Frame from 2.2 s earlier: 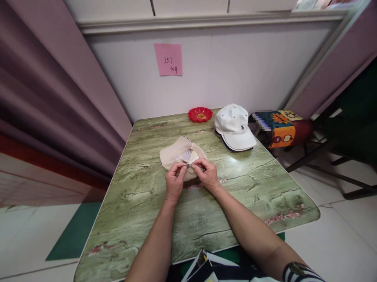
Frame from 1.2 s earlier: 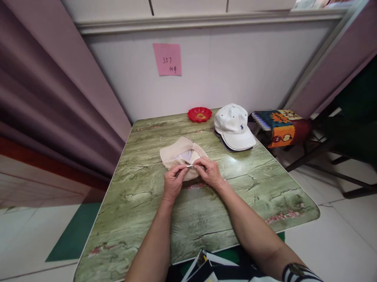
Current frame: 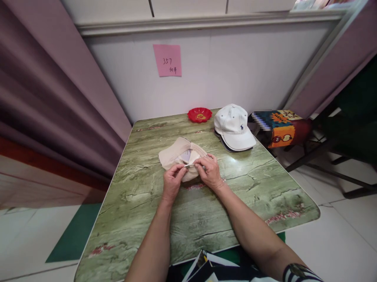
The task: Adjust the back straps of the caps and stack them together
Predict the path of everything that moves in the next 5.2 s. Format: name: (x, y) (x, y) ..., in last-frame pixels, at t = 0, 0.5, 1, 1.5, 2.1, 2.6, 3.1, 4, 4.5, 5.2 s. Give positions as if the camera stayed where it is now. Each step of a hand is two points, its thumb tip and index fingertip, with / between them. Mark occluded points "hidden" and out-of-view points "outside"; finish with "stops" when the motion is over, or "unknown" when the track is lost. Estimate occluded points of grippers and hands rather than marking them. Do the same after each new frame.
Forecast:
right hand: (196, 165)/(194, 166) (195, 166)/(194, 168) (193, 167)/(194, 168) (192, 166)/(193, 167) (195, 165)/(194, 167) (193, 167)/(192, 167) (193, 167)/(193, 169) (190, 173)/(192, 168) (192, 172)/(194, 176) (189, 173)/(188, 167)

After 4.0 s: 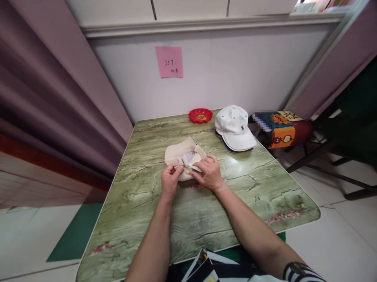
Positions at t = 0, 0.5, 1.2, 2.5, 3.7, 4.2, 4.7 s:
left hand: (183, 167)/(182, 166) (186, 171)/(186, 170) (187, 172)/(188, 172) (188, 171)/(188, 168) (189, 171)/(190, 170) (177, 168)/(178, 167) unknown
right hand: (191, 173)/(193, 168) (193, 171)/(195, 176) (190, 173)/(189, 167) (192, 171)/(189, 168) (193, 170)/(191, 169) (194, 170)/(196, 164) (193, 175)/(195, 173)

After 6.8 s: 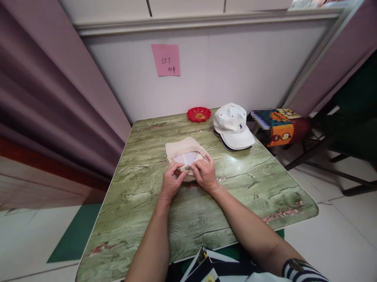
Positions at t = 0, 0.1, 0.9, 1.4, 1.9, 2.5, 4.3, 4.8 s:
beige baseball cap: (186, 157) (185, 157) (185, 157) (186, 157) (187, 156) (187, 148) (199, 175) (177, 159)
left hand: (187, 171)/(186, 168) (187, 171)/(186, 169) (187, 170)/(188, 172) (187, 169)/(188, 170) (185, 168)/(186, 164) (183, 158)/(185, 159) (182, 179)/(190, 173) (160, 164)/(170, 162)
right hand: (192, 167)/(192, 169) (191, 167)/(191, 170) (189, 170)/(189, 170) (189, 169)/(190, 170) (188, 168)/(188, 168) (187, 161)/(186, 161) (197, 126)/(199, 135) (202, 141)/(193, 144)

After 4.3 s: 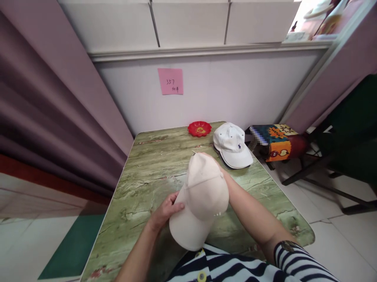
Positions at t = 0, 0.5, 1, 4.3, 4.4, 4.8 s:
beige baseball cap: (200, 200) (179, 181) (192, 187) (179, 179) (186, 164) (233, 118)
left hand: (184, 205)/(191, 196) (163, 187)/(173, 184) (172, 194)/(178, 191) unknown
right hand: (200, 149)/(201, 158) (204, 162)/(195, 165) unknown

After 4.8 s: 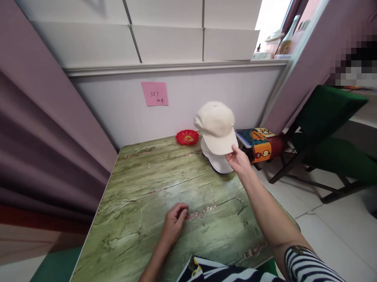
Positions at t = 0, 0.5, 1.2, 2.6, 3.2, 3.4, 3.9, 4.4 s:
beige baseball cap: (217, 127) (219, 141) (220, 148) stops
left hand: (187, 210)/(189, 210) (187, 210)/(189, 209) (187, 210)/(189, 210) (187, 211)/(189, 210) (187, 212)/(189, 211) (187, 211)/(189, 210) (188, 213)/(187, 211) (184, 199)/(174, 181)
right hand: (231, 147)/(231, 144) (233, 156)/(233, 155) (234, 162)/(235, 162) (219, 178)/(220, 190) (198, 206)/(204, 211) (199, 205)/(204, 210) (199, 204)/(204, 209) (194, 196)/(195, 176)

